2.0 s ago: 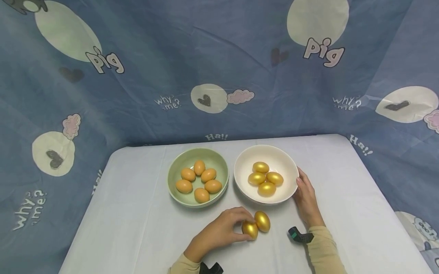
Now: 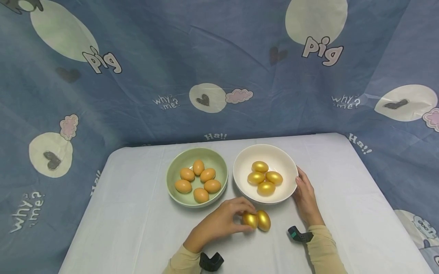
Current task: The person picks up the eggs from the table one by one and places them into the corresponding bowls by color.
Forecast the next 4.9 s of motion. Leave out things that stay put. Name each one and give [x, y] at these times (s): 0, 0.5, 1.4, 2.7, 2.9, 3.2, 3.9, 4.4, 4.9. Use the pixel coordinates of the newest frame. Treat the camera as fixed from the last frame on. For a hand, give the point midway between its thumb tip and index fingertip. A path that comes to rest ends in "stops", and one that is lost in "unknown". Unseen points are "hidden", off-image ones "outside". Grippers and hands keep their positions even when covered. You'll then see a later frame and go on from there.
golden egg: [250, 221] [252, 215] [260, 188] [273, 168] [275, 168] [276, 168] [276, 172] stops
left hand: [248, 221] [250, 217] [258, 190] [271, 168] [272, 167] [273, 169] [271, 172] [268, 170] [258, 175]

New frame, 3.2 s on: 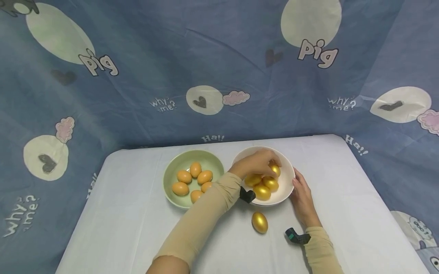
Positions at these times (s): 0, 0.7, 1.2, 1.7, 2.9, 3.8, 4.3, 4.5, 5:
golden egg: [259, 222] [259, 222] [259, 222] [259, 222] [259, 222] [263, 227] [266, 233] [266, 234] [268, 228]
left hand: [271, 171] [269, 174] [265, 172] [255, 177] [237, 215] [263, 230] [265, 235] [265, 235] [265, 232]

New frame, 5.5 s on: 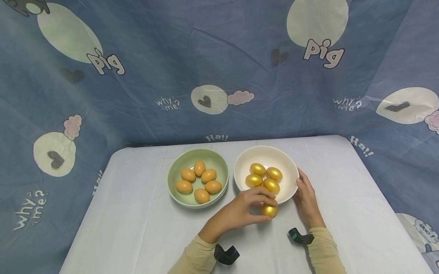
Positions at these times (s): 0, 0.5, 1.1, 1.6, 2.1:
golden egg: [270, 209] [271, 182] [269, 167] [268, 164] hidden
left hand: [267, 212] [268, 184] [268, 167] [266, 164] unknown

